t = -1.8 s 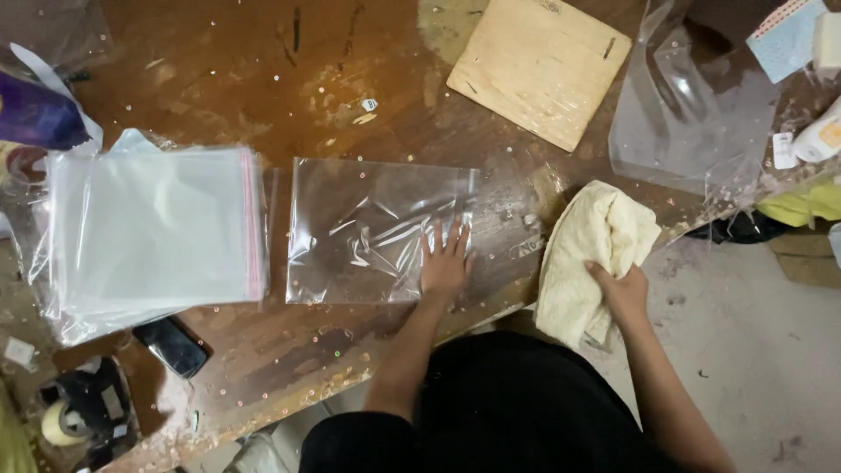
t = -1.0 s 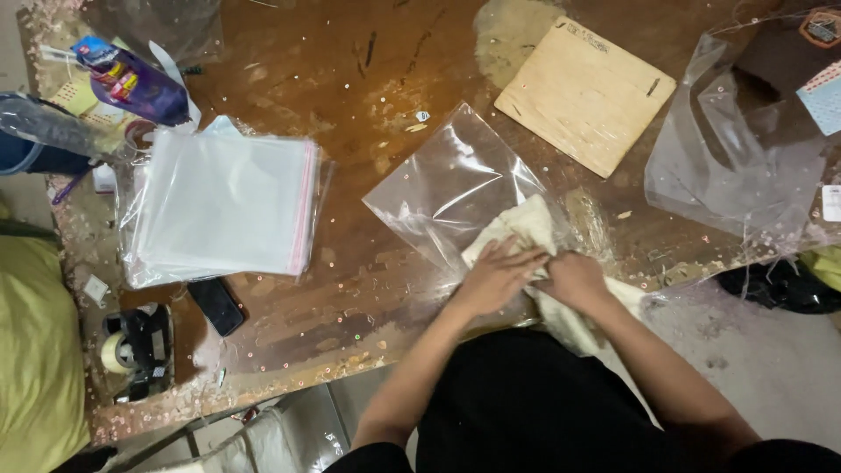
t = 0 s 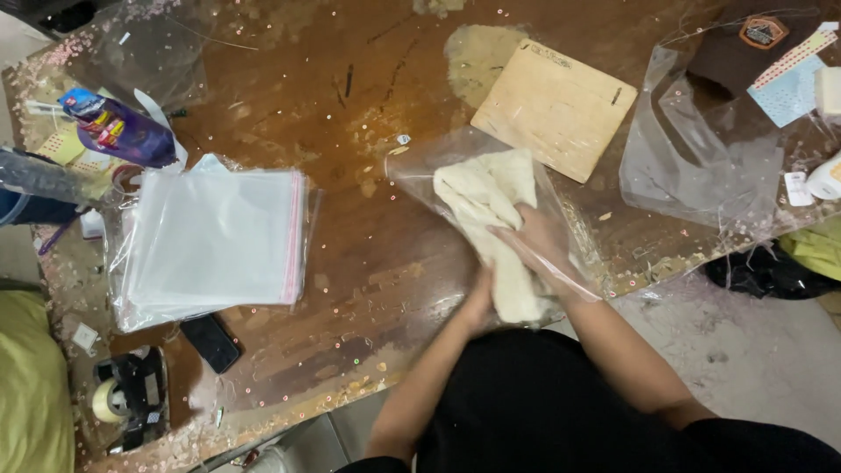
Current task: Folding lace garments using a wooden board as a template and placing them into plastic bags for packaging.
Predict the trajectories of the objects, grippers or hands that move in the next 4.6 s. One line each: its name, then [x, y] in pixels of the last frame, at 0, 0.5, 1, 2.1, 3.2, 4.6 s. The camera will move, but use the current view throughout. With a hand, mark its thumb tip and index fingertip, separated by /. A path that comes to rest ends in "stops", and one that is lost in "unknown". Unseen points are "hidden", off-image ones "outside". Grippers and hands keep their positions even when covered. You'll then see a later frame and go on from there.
cream lace garment: [497, 223] [475, 230] [487, 231] [487, 195] [451, 181] [452, 207]
clear plastic bag: [489, 221] [479, 232] [489, 230] [493, 204] [456, 194] [454, 211]
left hand: [509, 238]/[515, 243] [418, 253]/[404, 243] [463, 232]/[459, 211] [553, 242]/[538, 209] [438, 279]/[435, 275] [410, 291]/[420, 292]
right hand: [486, 224]/[508, 212] [483, 245]/[496, 206] [497, 224]/[522, 193] [489, 281]/[481, 267] [518, 241]/[514, 210] [604, 243]/[605, 240]

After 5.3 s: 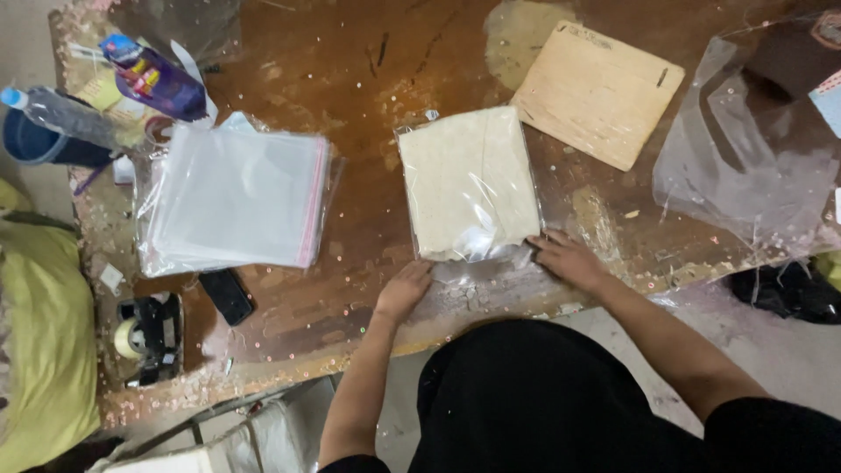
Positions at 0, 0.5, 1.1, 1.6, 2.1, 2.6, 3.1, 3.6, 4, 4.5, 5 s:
cream lace garment: [469, 184] [465, 188] [426, 195] [405, 139] [410, 95] hidden hidden hidden hidden hidden hidden
clear plastic bag: [470, 192] [466, 191] [428, 198] [409, 147] [413, 103] hidden hidden hidden hidden hidden hidden
left hand: [423, 287]/[429, 276] [422, 254]/[415, 249] [386, 254]/[380, 251] [367, 191]/[349, 172] [346, 170]/[322, 155] [385, 186]/[383, 175] [530, 287]/[532, 281] outside/[660, 465] outside outside outside
right hand: [538, 257]/[539, 251] [534, 225]/[536, 222] [454, 278]/[429, 270] [386, 232]/[380, 221] [392, 157]/[382, 154] [461, 97]/[456, 91] [492, 275]/[485, 258] [556, 351]/[571, 329] outside outside outside

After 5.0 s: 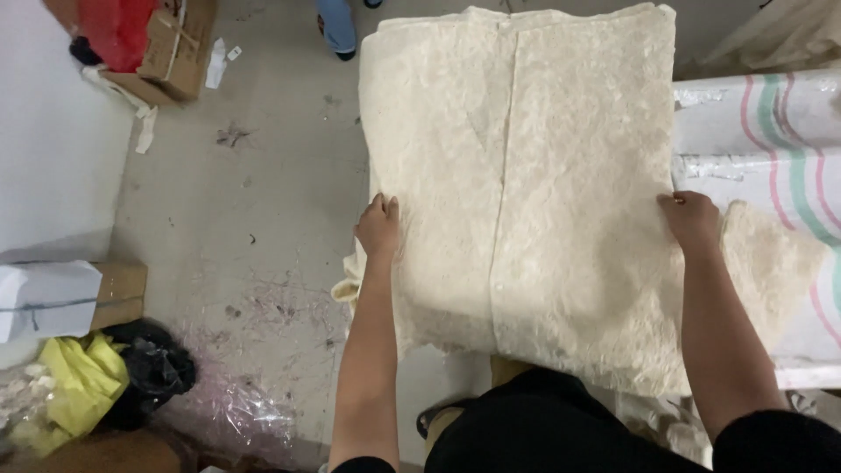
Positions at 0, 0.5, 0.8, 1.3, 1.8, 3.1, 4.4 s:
cream lace garment: [526, 197] [527, 197] [541, 228] [443, 272] outside outside outside
left hand: [391, 200]/[391, 217] [380, 164]/[385, 180] [346, 181]/[355, 189] outside outside outside outside
right hand: [664, 194]/[672, 198] [667, 140]/[663, 149] [698, 132]/[695, 149] [452, 164]/[452, 173] outside unknown

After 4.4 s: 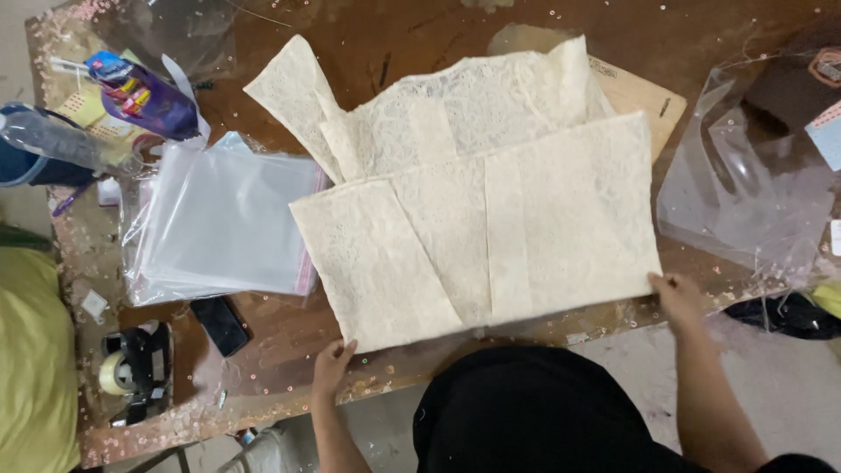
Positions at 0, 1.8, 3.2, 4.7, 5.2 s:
wooden folding board: [637, 102] [639, 67] [460, 97] stops
cream lace garment: [473, 210] [462, 202] [456, 220] [475, 187] [515, 207]
left hand: [356, 338]/[354, 348] [457, 263]/[451, 245] [356, 326]/[342, 314] [415, 300]/[392, 270] [485, 308]/[474, 273]
right hand: [655, 271]/[656, 277] [687, 118]/[693, 126] [375, 277]/[374, 259] [342, 145]/[348, 133] [496, 264]/[500, 253]

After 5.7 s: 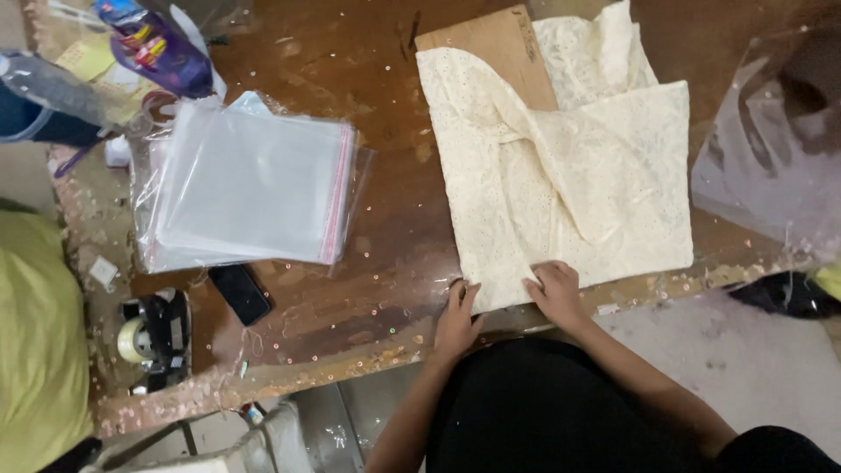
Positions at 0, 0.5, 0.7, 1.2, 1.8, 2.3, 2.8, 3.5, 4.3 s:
cream lace garment: [559, 177] [575, 163] [572, 164] [583, 163] [566, 167] [570, 152] [555, 133] [548, 147] [528, 141]
left hand: [485, 314]/[477, 283] [497, 304]/[509, 283] [515, 308]/[532, 273] [546, 302]/[562, 263] [549, 314]/[543, 312] [628, 240]/[628, 230] [610, 240]/[631, 231] [547, 243]/[543, 227] [555, 270]/[540, 275]
right hand: [524, 279]/[531, 278] [581, 255]/[574, 241] [600, 235]/[584, 217] [744, 76]/[737, 81] [523, 276]/[517, 262] [671, 159]/[679, 153] [558, 149]/[564, 139] [512, 173]/[517, 154] [512, 109]/[503, 100]

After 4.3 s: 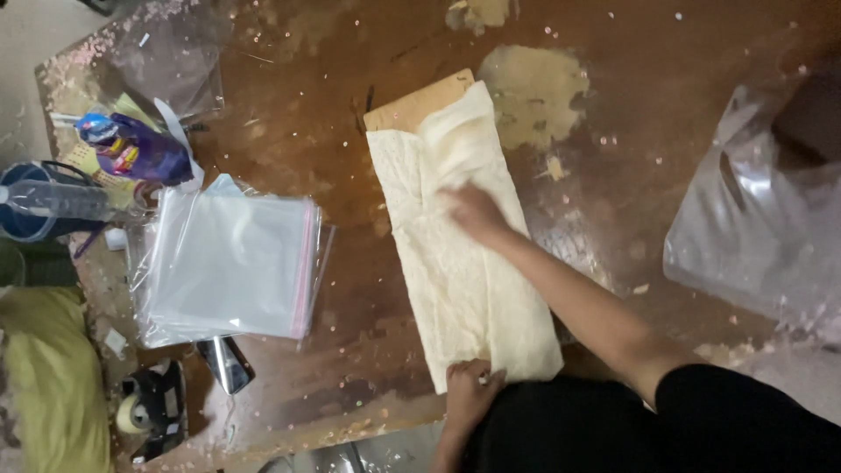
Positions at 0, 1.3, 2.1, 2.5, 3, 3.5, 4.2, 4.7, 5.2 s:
cream lace garment: [467, 250] [447, 275] [448, 271] [444, 273] [429, 246] [441, 221] [442, 259] [437, 265] [435, 268]
left hand: [505, 377]/[490, 382] [414, 296]/[398, 293] [306, 313]/[300, 313] [301, 303]/[309, 293] [348, 260]/[338, 252] [537, 210]/[540, 182] [430, 266]/[427, 236] [397, 270]/[373, 258] [406, 268]/[398, 245]
right hand: [451, 215]/[445, 202] [480, 349]/[480, 324] [481, 349]/[481, 324] [484, 333]/[493, 308] [433, 256]/[431, 221] [438, 270]/[440, 244] [468, 306]/[462, 278] [472, 320]/[467, 303] [413, 265]/[418, 234]

